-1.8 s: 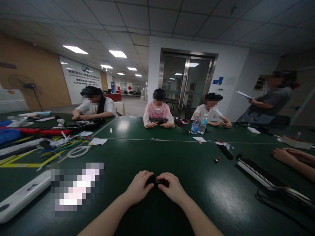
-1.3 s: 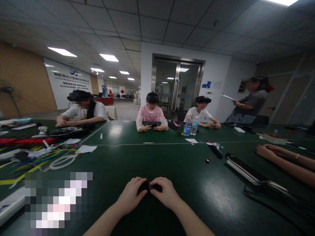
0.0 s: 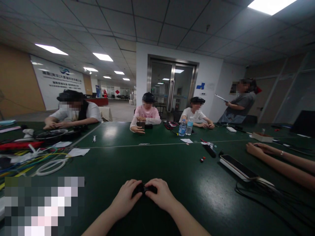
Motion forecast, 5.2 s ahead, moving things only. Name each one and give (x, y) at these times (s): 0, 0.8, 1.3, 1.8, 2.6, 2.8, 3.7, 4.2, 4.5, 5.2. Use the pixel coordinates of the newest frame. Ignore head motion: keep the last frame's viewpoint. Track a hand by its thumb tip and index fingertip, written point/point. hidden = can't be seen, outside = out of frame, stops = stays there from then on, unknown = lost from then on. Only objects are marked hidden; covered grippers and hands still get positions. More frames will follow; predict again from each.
small black plug with metal tip: (148, 189) (148, 189) (147, 189) (147, 189) (148, 188) (151, 181) (172, 166) (165, 170) (150, 184) (147, 187)
right hand: (147, 193)/(144, 187) (147, 194)/(145, 187) (147, 193)/(145, 187) (147, 194)/(144, 187) (147, 193)/(146, 188) (150, 184)/(150, 181) (170, 166)/(172, 161) (163, 173)/(163, 166) (150, 187)/(147, 182) (147, 190)/(144, 187)

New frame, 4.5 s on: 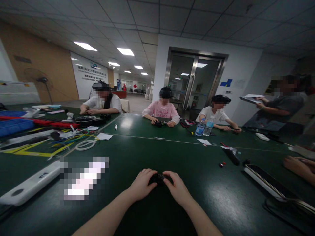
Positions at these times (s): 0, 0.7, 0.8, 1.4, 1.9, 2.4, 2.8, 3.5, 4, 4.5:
right hand: (166, 180)/(162, 174) (162, 182)/(160, 178) (162, 184)/(160, 179) (162, 184)/(160, 178) (162, 184)/(159, 178) (164, 182)/(160, 177) (161, 185)/(161, 179) stops

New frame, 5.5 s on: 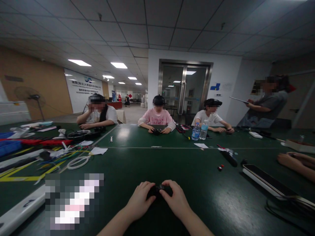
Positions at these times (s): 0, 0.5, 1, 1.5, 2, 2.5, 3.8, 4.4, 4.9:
small black plug with metal tip: (163, 187) (173, 177) (182, 171) (184, 170) (171, 182) (161, 192) stops
right hand: (163, 191)/(161, 187) (173, 180)/(172, 173) (181, 175)/(182, 168) (183, 173)/(184, 166) (170, 185)/(169, 181) (160, 197)/(158, 191) (164, 191)/(159, 189) stops

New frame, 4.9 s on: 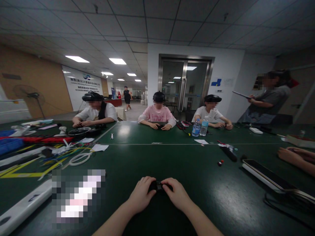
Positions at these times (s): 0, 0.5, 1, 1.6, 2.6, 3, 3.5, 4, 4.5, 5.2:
small black plug with metal tip: (160, 187) (161, 187) (161, 186) (161, 187) (180, 170) (185, 167) (183, 166) (179, 171) (169, 180) (161, 187)
right hand: (164, 186)/(160, 184) (160, 191)/(160, 186) (161, 191)/(160, 186) (161, 190)/(160, 186) (179, 171)/(180, 166) (183, 168)/(186, 162) (182, 169)/(184, 163) (177, 174)/(177, 169) (169, 183)/(168, 176) (160, 191)/(158, 185)

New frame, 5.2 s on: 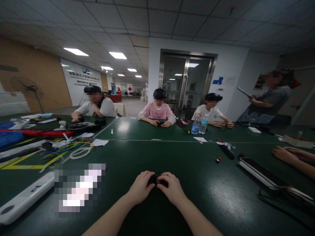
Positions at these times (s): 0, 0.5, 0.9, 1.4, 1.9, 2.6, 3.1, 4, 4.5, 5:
small black plug with metal tip: (160, 182) (161, 178) (159, 181) (160, 180) (161, 180) (160, 181) (159, 181) (171, 172) (180, 165) (181, 164)
right hand: (159, 185)/(157, 180) (160, 181)/(158, 175) (159, 184)/(158, 179) (160, 183)/(158, 178) (160, 183)/(158, 179) (161, 185)/(159, 181) (159, 186)/(159, 181) (171, 174)/(170, 169) (180, 168)/(180, 162) (180, 167)/(180, 162)

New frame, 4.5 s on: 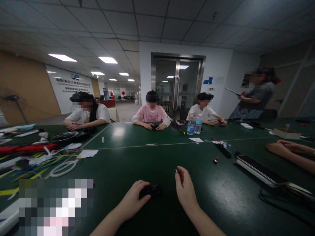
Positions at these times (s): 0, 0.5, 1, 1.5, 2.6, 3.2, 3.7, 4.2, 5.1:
small black plug with metal tip: (177, 171) (177, 170) (158, 188) (156, 191) stops
right hand: (177, 174)/(177, 167) (176, 173)/(177, 167) (158, 192)/(156, 186) (156, 196)/(154, 191) (157, 195)/(154, 190) (157, 197)/(155, 188) (158, 196)/(155, 188) (157, 196)/(155, 190) (156, 197)/(156, 191)

